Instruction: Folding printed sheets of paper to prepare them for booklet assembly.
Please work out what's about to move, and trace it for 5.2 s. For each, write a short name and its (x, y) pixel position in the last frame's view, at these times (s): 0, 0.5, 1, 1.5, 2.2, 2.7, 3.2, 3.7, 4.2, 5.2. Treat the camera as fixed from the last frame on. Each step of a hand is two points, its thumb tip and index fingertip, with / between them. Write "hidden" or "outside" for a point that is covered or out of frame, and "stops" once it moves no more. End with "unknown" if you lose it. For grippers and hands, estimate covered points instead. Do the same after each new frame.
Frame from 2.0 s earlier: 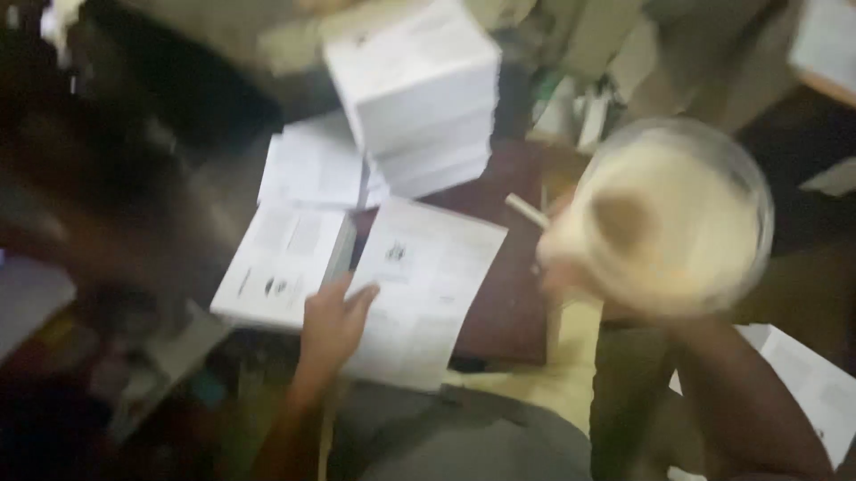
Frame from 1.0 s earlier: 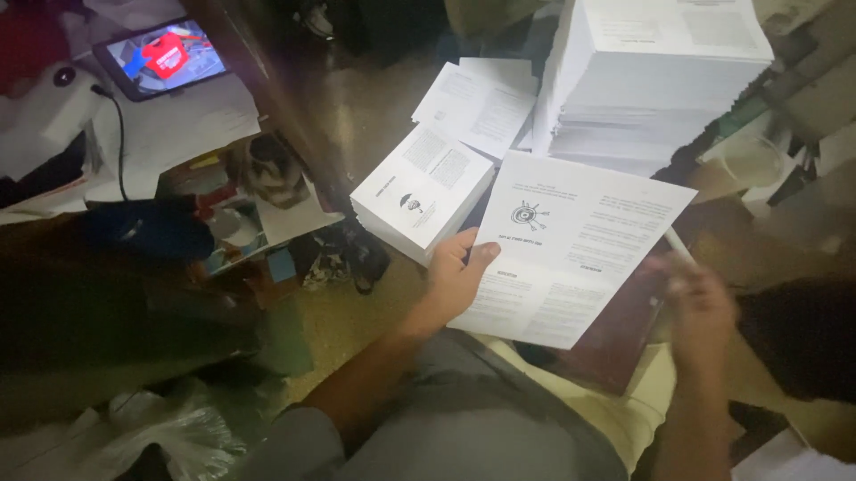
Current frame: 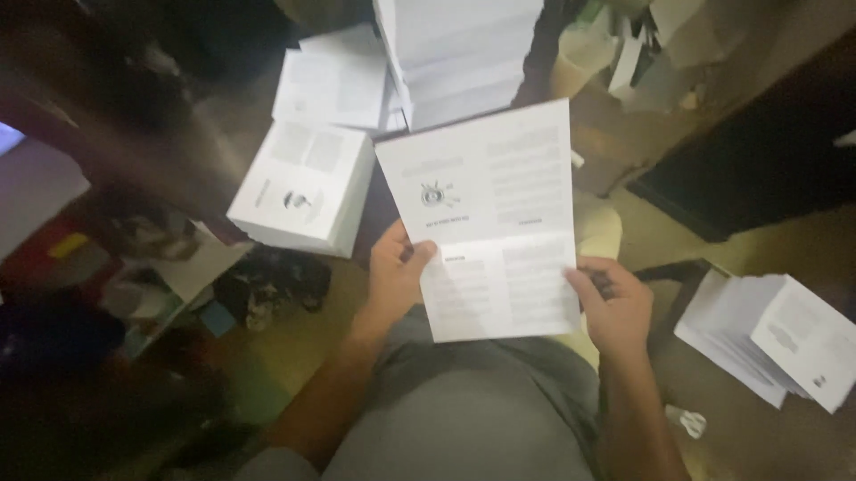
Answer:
printed paper sheet: (490, 227) (491, 224) (482, 223) (486, 227) (466, 190) stops
left hand: (437, 241)/(432, 222) (439, 239)/(438, 226) (450, 242)/(433, 223) (435, 232)/(426, 208) (431, 221)/(424, 221) (434, 225)/(433, 203) stops
right hand: (570, 273)/(575, 266) (562, 273)/(577, 249) (504, 305)/(489, 282) (525, 309)/(515, 302) (445, 158)/(448, 163) stops

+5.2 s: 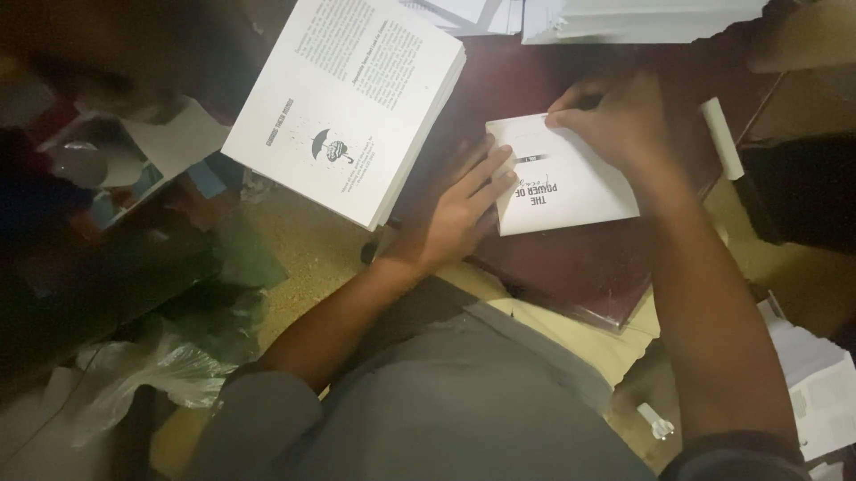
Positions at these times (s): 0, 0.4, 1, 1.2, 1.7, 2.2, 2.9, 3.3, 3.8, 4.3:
printed paper sheet: (562, 171) (565, 173) (562, 166) (566, 167) (573, 165) (586, 163) (580, 164) (575, 166) (576, 165) (561, 168)
right hand: (552, 119)/(553, 117) (571, 123)/(571, 113) (597, 168)/(617, 142) (608, 162)/(627, 141) (639, 156)/(660, 146) (665, 158)/(678, 154) (657, 146)/(655, 161) (651, 143)/(647, 170) (659, 146)/(649, 175) (636, 152)/(632, 180)

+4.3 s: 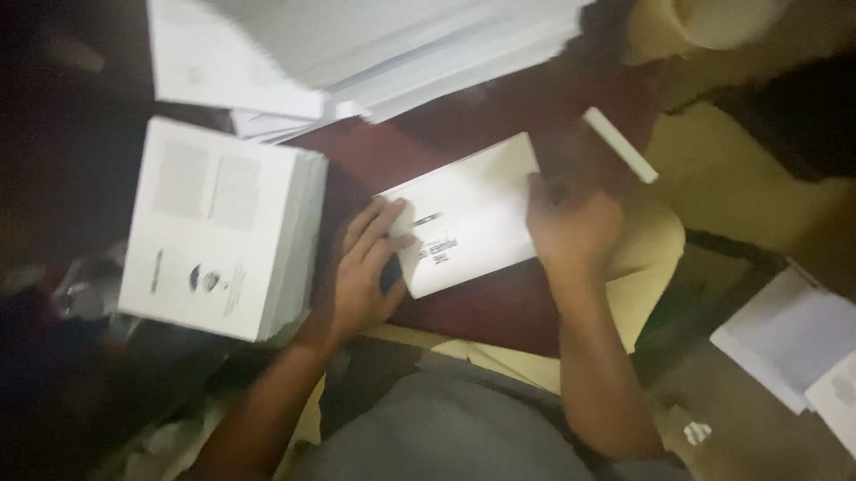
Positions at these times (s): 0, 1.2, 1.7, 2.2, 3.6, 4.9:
white creasing stick: (621, 146) (621, 146) (618, 128) (594, 153) (521, 184) (436, 293)
left hand: (412, 276)/(412, 242) (462, 209)/(468, 192) (467, 218)/(489, 200) (467, 222)/(496, 202) (466, 195)/(493, 180) (485, 208)/(504, 185)
right hand: (537, 178)/(545, 204) (537, 172)/(554, 187) (635, 148)/(627, 137) (620, 167)/(607, 167) (533, 212)/(517, 203) (444, 322)/(421, 304)

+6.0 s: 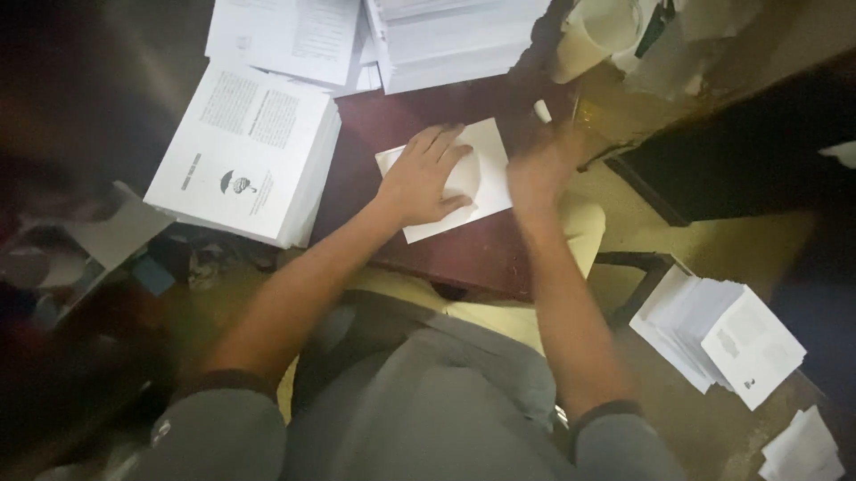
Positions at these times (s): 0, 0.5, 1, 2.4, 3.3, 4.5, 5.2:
printed paper sheet: (447, 179) (456, 181) (459, 241) (456, 193) (463, 190) (470, 183) (468, 183)
left hand: (469, 205)/(470, 151) (470, 189)/(453, 118) (423, 281)/(429, 253) (417, 212)/(405, 203) (445, 149)/(435, 134) (447, 154)/(441, 135) (447, 159)/(441, 140)
right hand: (530, 127)/(537, 120) (488, 167)/(513, 145) (509, 294)/(518, 276) (502, 155)/(511, 155) (476, 204)/(480, 174) (489, 191)/(503, 168) (488, 188)/(502, 167)

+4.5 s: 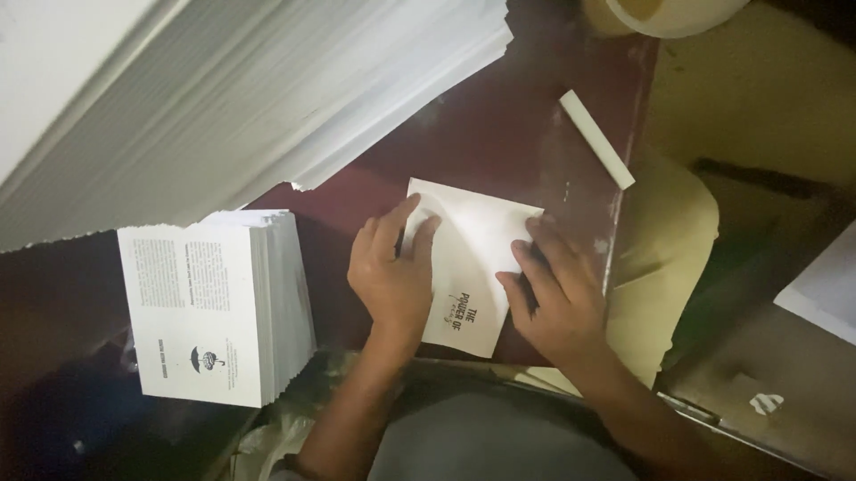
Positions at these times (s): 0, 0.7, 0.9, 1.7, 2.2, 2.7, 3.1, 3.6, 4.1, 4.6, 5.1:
printed paper sheet: (467, 267) (466, 265) (466, 265) (465, 271) (462, 279) (457, 271) (452, 274) (452, 267) (447, 260) (452, 265) (460, 264)
white creasing stick: (597, 139) (597, 139) (597, 139) (597, 139) (597, 139) (587, 129) (519, 167) (488, 201) (492, 174) (511, 210) (516, 251)
left hand: (432, 217)/(414, 202) (436, 219)/(418, 204) (436, 219)/(419, 205) (439, 221)/(421, 207) (437, 225)/(424, 211) (451, 236)/(424, 214) (448, 248)/(425, 217) (437, 258)/(428, 207) (440, 253)/(436, 203) (439, 256)/(437, 206) (452, 239)/(436, 205)
right hand: (497, 271)/(510, 240) (495, 268)/(510, 237) (495, 270)/(510, 238) (503, 269)/(519, 237) (556, 267)/(538, 237) (608, 171)/(618, 129) (542, 183)/(513, 178) (495, 211)/(479, 211) (513, 197)/(479, 190) (552, 226)/(507, 228) (555, 278)/(514, 272)

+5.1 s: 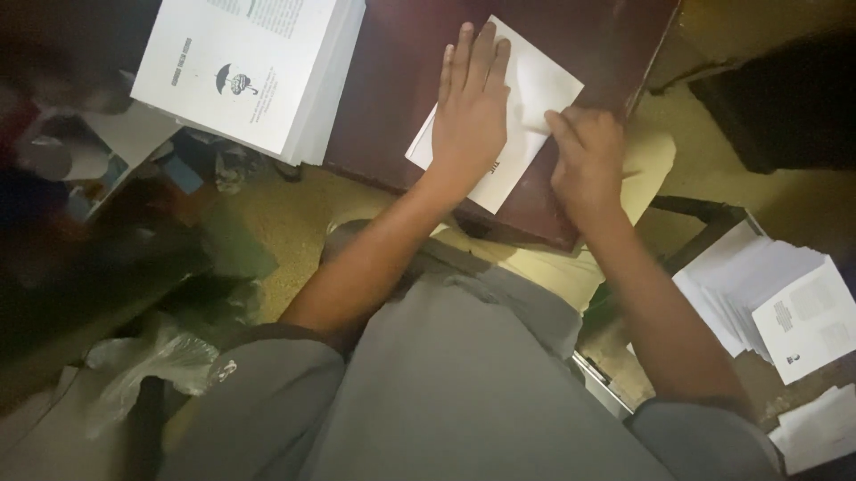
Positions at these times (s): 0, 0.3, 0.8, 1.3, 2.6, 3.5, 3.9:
printed paper sheet: (495, 115) (494, 114) (494, 118) (494, 120) (492, 112) (495, 118) (498, 146)
white creasing stick: (542, 122) (523, 158) (500, 203) (504, 191) (566, 90) (571, 107) (625, 12)
left hand: (498, 88)/(503, 42) (531, 101)/(503, 42) (550, 128)/(503, 42) (484, 107)/(522, 95) (507, 119)/(532, 80) (522, 117)/(538, 84) (526, 202)/(545, 127)
right hand: (578, 135)/(552, 115) (562, 173)/(535, 151) (531, 212)/(507, 196) (528, 212)/(514, 177) (586, 107)/(568, 89) (575, 126)/(573, 117) (628, 22)/outside

